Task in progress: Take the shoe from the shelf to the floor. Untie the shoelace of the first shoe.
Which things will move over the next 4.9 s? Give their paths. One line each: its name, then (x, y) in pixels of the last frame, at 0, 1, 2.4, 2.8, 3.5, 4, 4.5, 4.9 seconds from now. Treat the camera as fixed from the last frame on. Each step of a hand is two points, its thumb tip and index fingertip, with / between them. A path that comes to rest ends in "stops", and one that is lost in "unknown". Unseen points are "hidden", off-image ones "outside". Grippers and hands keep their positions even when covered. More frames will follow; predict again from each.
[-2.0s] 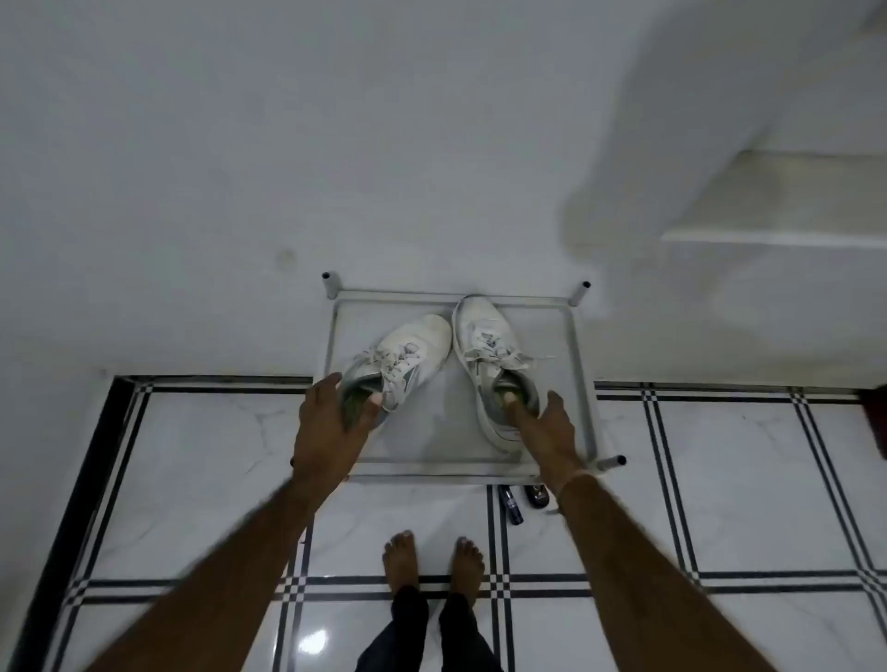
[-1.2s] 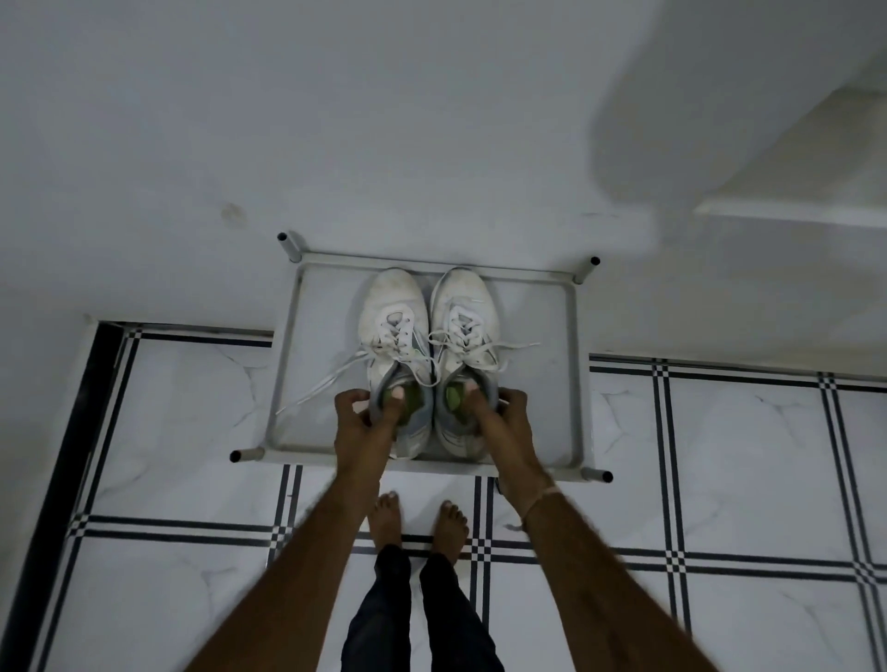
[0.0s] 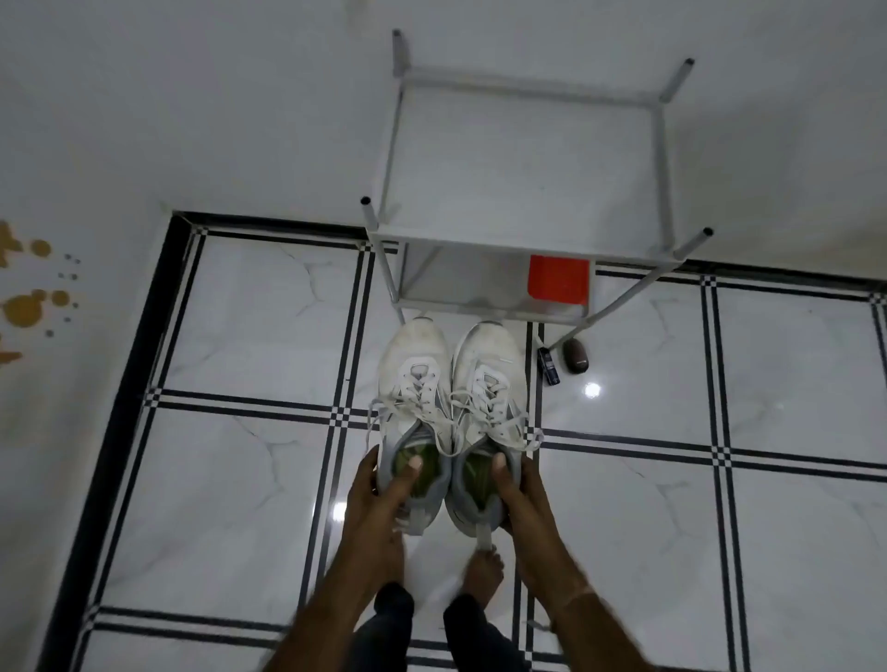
white sneaker: (414, 420) (425, 404) (426, 439) stops
white sneaker: (488, 424) (453, 415) (465, 430) stops
white shoelace: (416, 405) (423, 399) (420, 426) stops
left hand: (416, 475)/(414, 452) (432, 425)/(411, 411) (416, 431)/(416, 429) (416, 426)/(421, 426) (419, 433)/(419, 433) (410, 415)/(423, 420) (388, 411)/(398, 407) (420, 434)/(423, 431)
right hand: (494, 457)/(495, 440) (449, 428)/(462, 409) (427, 432)/(428, 429) (425, 428)/(427, 431) (448, 410)/(443, 413) (428, 429)/(430, 433) (445, 418)/(442, 411) (429, 434)/(434, 436)

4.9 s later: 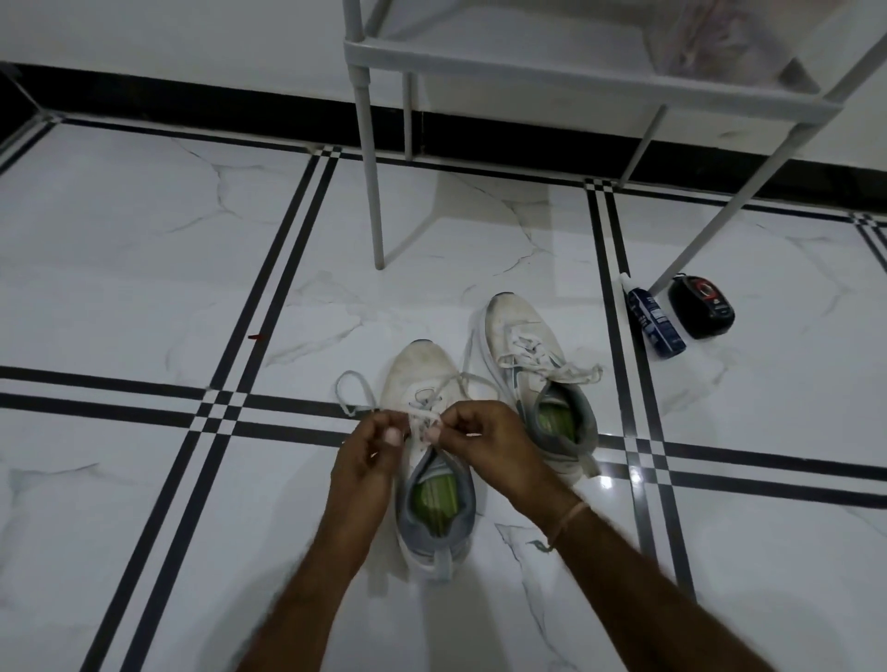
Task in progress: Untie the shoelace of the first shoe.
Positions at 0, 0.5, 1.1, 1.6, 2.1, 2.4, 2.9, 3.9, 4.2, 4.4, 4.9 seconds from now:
white shoelace: (423, 416) (431, 426) (443, 425) (436, 433) (437, 438) (438, 431) (453, 430) (454, 426) (442, 435) (453, 433) (443, 428)
left hand: (407, 427)/(413, 423) (433, 463)/(422, 446) (410, 421)/(429, 438) (303, 423)/(276, 448) (438, 461)/(416, 436) (412, 453)/(408, 434) (453, 438)/(450, 442) (468, 451)/(452, 455) (402, 398)/(404, 415) (464, 449)/(450, 452) (402, 413)/(361, 403)
right hand: (428, 432)/(441, 440) (440, 444)/(446, 444) (486, 381)/(479, 407) (540, 367)/(536, 367) (445, 470)/(465, 465) (466, 449)/(480, 469) (467, 452)/(481, 471) (476, 459)/(487, 474) (474, 462)/(485, 480) (475, 461)/(483, 480) (468, 464)/(477, 443)

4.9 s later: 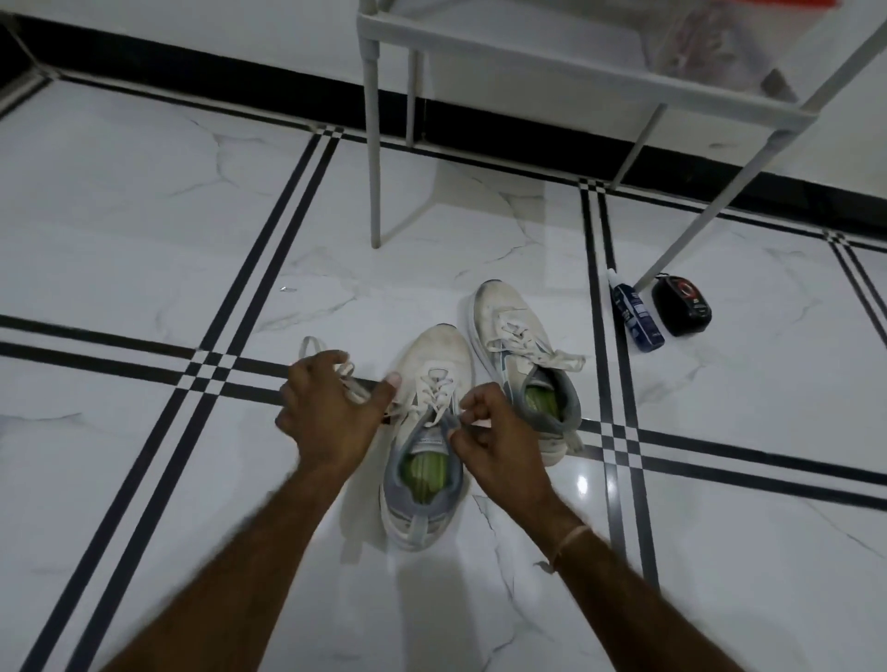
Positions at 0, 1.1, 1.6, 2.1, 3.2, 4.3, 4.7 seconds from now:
white sneaker: (427, 434) (427, 427) (426, 427) (421, 442) (423, 436) (423, 450) (422, 455)
white shoelace: (430, 398) (436, 395) (428, 401) (438, 407) (432, 409) (433, 405) (418, 414)
left hand: (391, 380)/(351, 369) (397, 428)/(398, 424) (404, 435)/(407, 425) (399, 445)/(402, 428) (418, 418)/(423, 395) (432, 422)/(428, 422) (371, 372)/(377, 381)
right hand: (452, 432)/(461, 412) (482, 364)/(478, 377) (481, 380)/(477, 389) (512, 348)/(507, 356) (428, 444)/(457, 424) (445, 431)/(462, 451) (443, 434)/(459, 455)

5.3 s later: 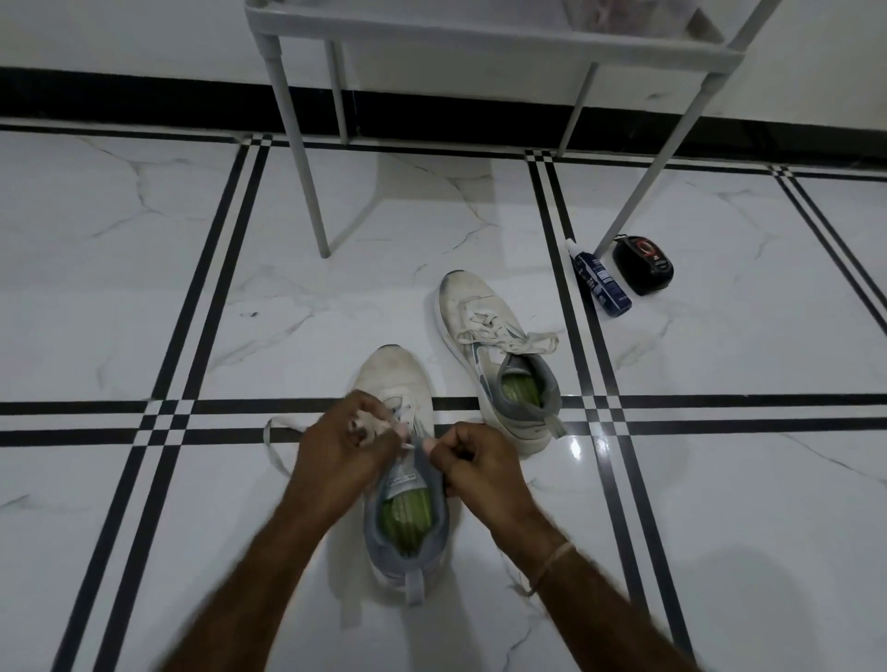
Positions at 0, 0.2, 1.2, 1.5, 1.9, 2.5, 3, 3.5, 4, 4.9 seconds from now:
white sneaker: (402, 471) (403, 468) (398, 476) (399, 475) (398, 486) (403, 487) (407, 492) (407, 488) (414, 490) (405, 482)
white shoelace: (396, 425) (404, 423) (387, 430) (393, 432) (393, 436) (404, 439) (411, 440) stops
left hand: (398, 420)/(386, 421) (395, 409)/(391, 423) (363, 430)/(327, 429) (379, 469)/(376, 451) (372, 473)/(369, 470) (376, 475)/(373, 475) (378, 477)/(375, 480) (378, 477)/(377, 478) (382, 478)/(380, 480) (412, 448)/(408, 438)
right hand: (423, 440)/(440, 465) (427, 441)/(444, 465) (428, 447)/(428, 440) (401, 459)/(390, 449) (396, 447)/(405, 448) (388, 456)/(400, 447) (435, 396)/(432, 409) (398, 450)/(414, 452) (404, 429)/(420, 452) (426, 457)/(441, 473)

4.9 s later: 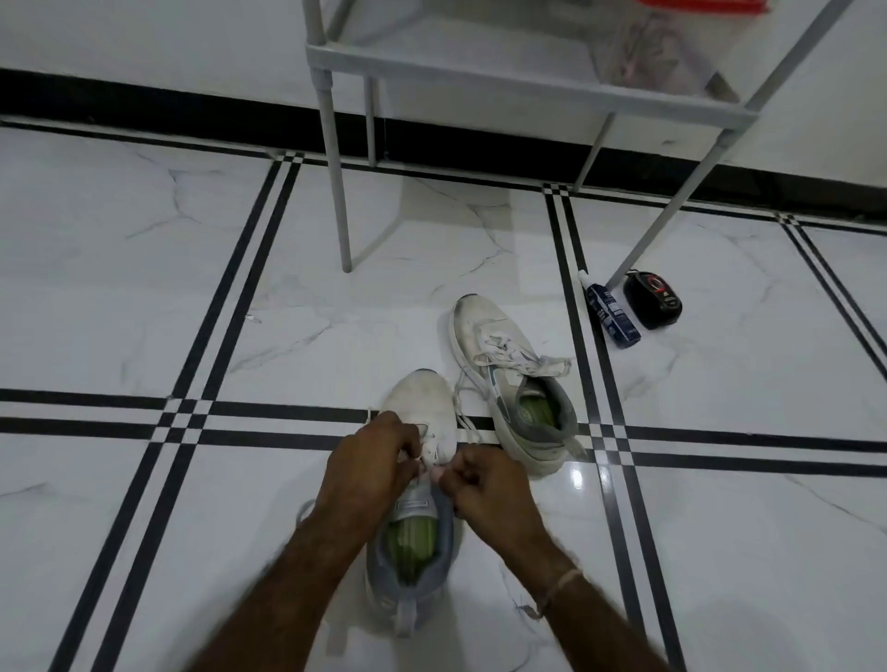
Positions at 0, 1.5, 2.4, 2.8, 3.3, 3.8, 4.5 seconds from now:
white sneaker: (414, 496) (410, 502) (411, 501) (405, 502) (413, 506) stops
white shoelace: (425, 449) (419, 453) (409, 445) (401, 451) (410, 456) (417, 454) (424, 449)
left hand: (423, 462)/(419, 452) (426, 474)/(412, 467) (392, 429)/(387, 437) (413, 478)/(382, 473) (384, 474)/(388, 486) stops
right hand: (436, 473)/(451, 489) (440, 470)/(454, 495) (441, 469)/(453, 494) (435, 475)/(414, 455) (411, 462)/(418, 467) (424, 441)/(426, 452) (422, 441)/(423, 462)

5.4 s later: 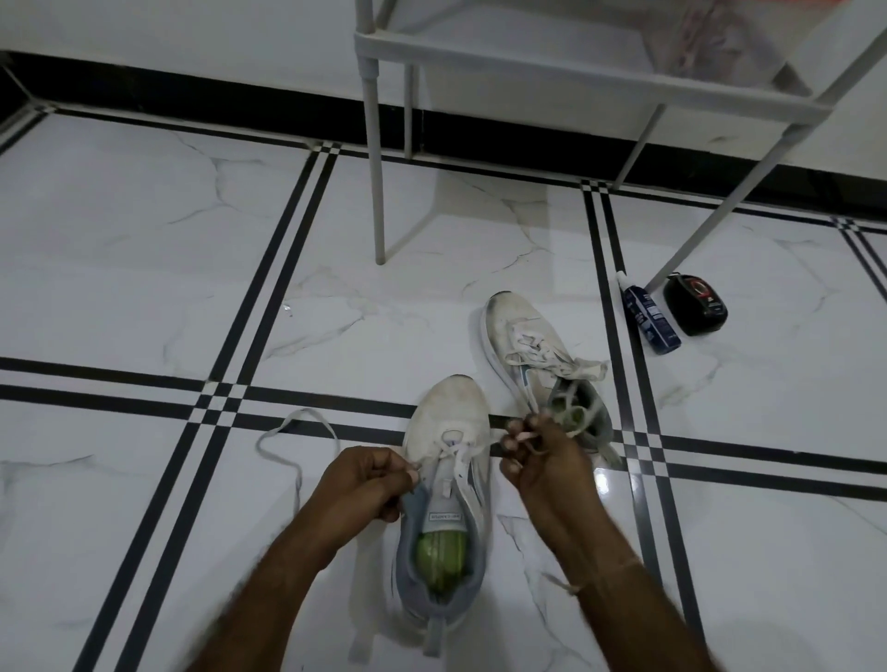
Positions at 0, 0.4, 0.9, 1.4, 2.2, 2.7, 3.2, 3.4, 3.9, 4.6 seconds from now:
white shoelace: (468, 449) (454, 447) (437, 444) (428, 445) (443, 456) (431, 455) (413, 457) (411, 459) (414, 468) (458, 457)
left hand: (413, 476)/(414, 493) (446, 452)/(446, 434) (417, 428)/(421, 439) (393, 422)/(400, 426) (451, 457)/(440, 468) (444, 439)/(435, 451) (389, 416)/(400, 425) (398, 431)/(354, 424) (397, 501)/(409, 465) (397, 504)/(407, 478)
right hand: (525, 417)/(517, 424) (455, 463)/(483, 462) (457, 465)/(472, 486) (472, 463)/(486, 490) (471, 469)/(482, 491) (471, 467)/(483, 488) (473, 462)/(486, 489) (469, 468)/(475, 470) (417, 480)/(418, 464) (507, 404)/(499, 424)

